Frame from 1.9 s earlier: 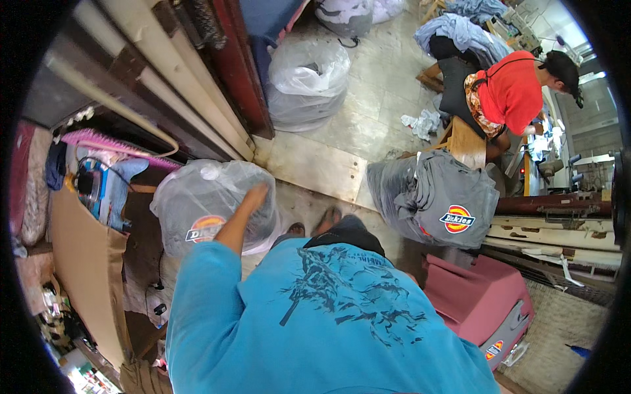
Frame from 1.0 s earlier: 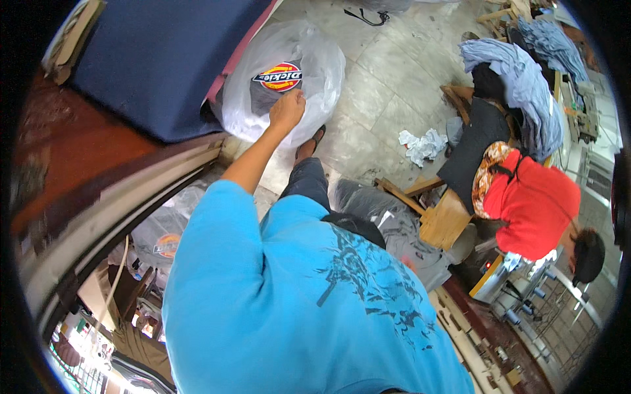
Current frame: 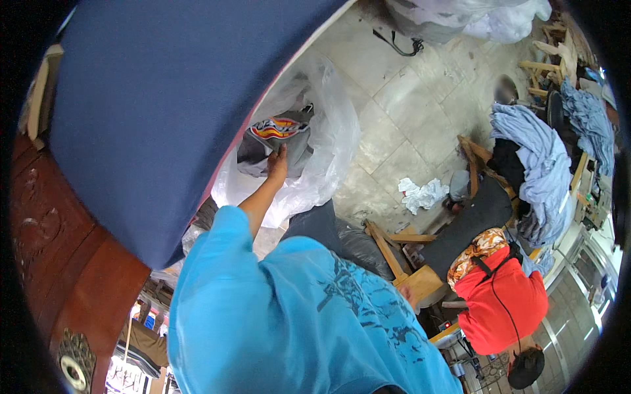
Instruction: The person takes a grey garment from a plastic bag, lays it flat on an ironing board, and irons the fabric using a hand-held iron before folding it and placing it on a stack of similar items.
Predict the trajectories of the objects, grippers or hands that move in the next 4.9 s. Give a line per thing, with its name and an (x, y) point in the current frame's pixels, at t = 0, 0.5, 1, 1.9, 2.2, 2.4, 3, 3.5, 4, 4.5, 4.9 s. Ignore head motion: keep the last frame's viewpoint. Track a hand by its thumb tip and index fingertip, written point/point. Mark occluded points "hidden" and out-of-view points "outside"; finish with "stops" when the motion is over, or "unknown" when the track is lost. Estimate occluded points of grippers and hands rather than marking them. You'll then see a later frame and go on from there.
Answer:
grey Dickies T-shirt: (279, 140) (440, 160) hidden hidden hidden hidden outside outside outside stops
left hand: (286, 145)/(280, 151) (511, 138)/(485, 125) unknown
right hand: (405, 286)/(405, 282) (489, 172)/(487, 153) (523, 45)/(528, 16) (436, 24)/(418, 15) (422, 1)/outside outside/(403, 3) outside/(419, 4) (439, 9)/(431, 19) (478, 27)/(463, 10) (490, 43)/(473, 21) (491, 44)/(473, 21)

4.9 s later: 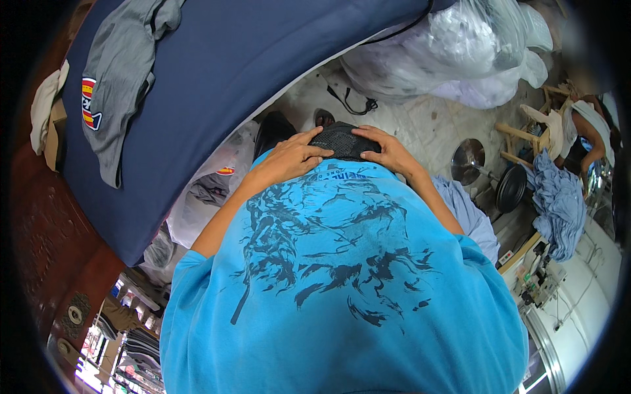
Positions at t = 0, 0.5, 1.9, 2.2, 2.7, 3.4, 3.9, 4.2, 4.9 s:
left hand: (320, 161)/(329, 153) (322, 163)/(331, 156) (325, 167)/(332, 150) (323, 157)/(329, 145) (330, 154)/(328, 144) (322, 136)/(325, 135) (266, 153)/(270, 149) (260, 161)/(263, 156) (264, 168)/(266, 162)
right hand: (363, 158)/(355, 132) (364, 169)/(350, 155) (377, 161)/(377, 151) (365, 162)/(365, 158) (356, 156)/(360, 152) (329, 150)/(323, 131) (320, 152)/(309, 137) (321, 144)/(311, 127) (328, 137)/(322, 121)

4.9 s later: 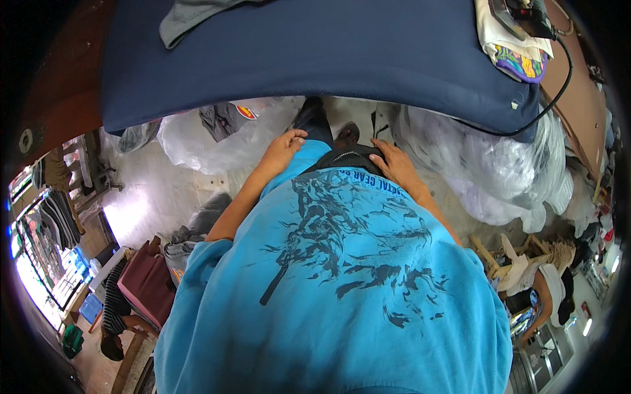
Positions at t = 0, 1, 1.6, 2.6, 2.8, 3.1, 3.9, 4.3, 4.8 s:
grey Dickies T-shirt: (192, 14) outside outside outside outside hidden (287, 276) hidden outside
left hand: (302, 140)/(304, 135) (263, 10)/outside outside outside unknown
right hand: (372, 157)/(373, 141) (422, 68)/(422, 63) outside (447, 80)/(457, 72) (517, 122)/(530, 121) unknown

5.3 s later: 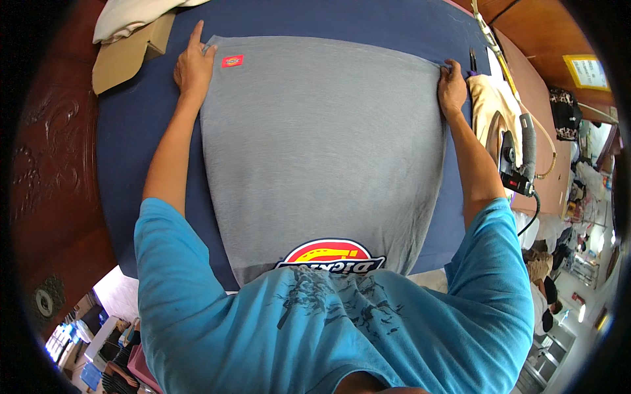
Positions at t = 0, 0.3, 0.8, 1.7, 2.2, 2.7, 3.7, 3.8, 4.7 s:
grey Dickies T-shirt: (320, 158) (323, 164) (330, 194) (335, 213) (336, 212) (336, 219) (342, 222) (337, 214) (339, 215)
left hand: (215, 48)/(199, 27) (211, 67)/(188, 50) (247, 250)/(237, 232) (240, 265)/(234, 270) (234, 254)/(247, 238) (219, 251)/(229, 231) (195, 253)/(185, 232) (200, 250)/(191, 234) (225, 263)/(203, 256)
right hand: (444, 69)/(449, 63) (438, 80)/(452, 74) (404, 243)/(398, 229) (401, 260)/(404, 258) (404, 260)/(407, 259) (412, 265)/(414, 236) (428, 260)/(440, 233) (424, 255)/(432, 235) (432, 254)/(444, 243)

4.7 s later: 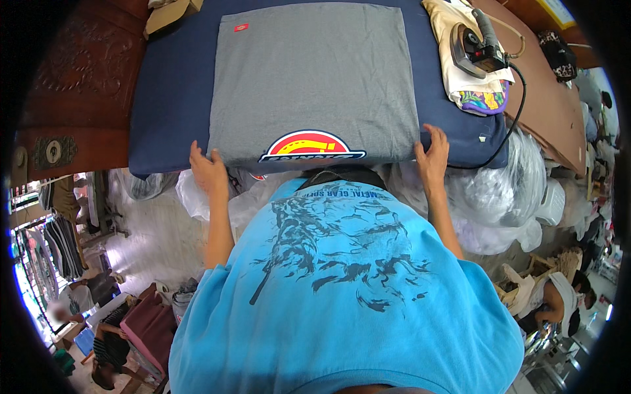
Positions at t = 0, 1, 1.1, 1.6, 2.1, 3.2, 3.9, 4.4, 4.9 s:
grey Dickies T-shirt: (314, 91) (313, 99) (316, 100) (314, 111) stops
left hand: (216, 148)/(200, 142) (221, 29)/(216, 31) (225, 26)/(218, 27) (322, 121)/(334, 118) (362, 214)/(371, 190) (361, 195)/(365, 195) (384, 185)/(376, 198) (381, 194)/(382, 203) (386, 195)/(379, 204)
right hand: (420, 139)/(429, 125) (404, 20)/(403, 16) (403, 20)/(404, 16) (414, 171)/(414, 163) (384, 225)/(391, 205) (408, 198)/(390, 203) (406, 216)/(397, 203) (396, 222)/(402, 201) (396, 225)/(399, 199)

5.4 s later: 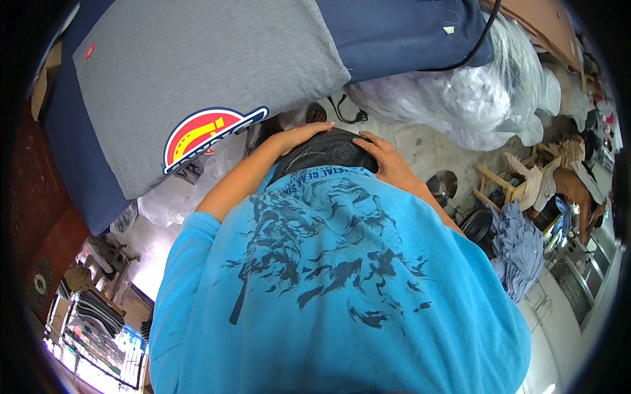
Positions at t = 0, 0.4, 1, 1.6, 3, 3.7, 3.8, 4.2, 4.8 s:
left hand: (337, 127)/(334, 133) (321, 152)/(330, 136) (342, 141)/(343, 141) (335, 169)/(349, 130) (329, 160)/(328, 132) (374, 192)/(377, 187) (374, 196)/(376, 190) (377, 195)/(377, 191) (340, 149)/(347, 142)
right hand: (360, 171)/(354, 141) (360, 175)/(348, 159) (371, 149)/(361, 148) (374, 177)/(377, 142) (391, 153)/(385, 150) (386, 171)/(386, 175) (384, 168)/(389, 174) (340, 136)/(348, 141) (366, 153)/(367, 146)

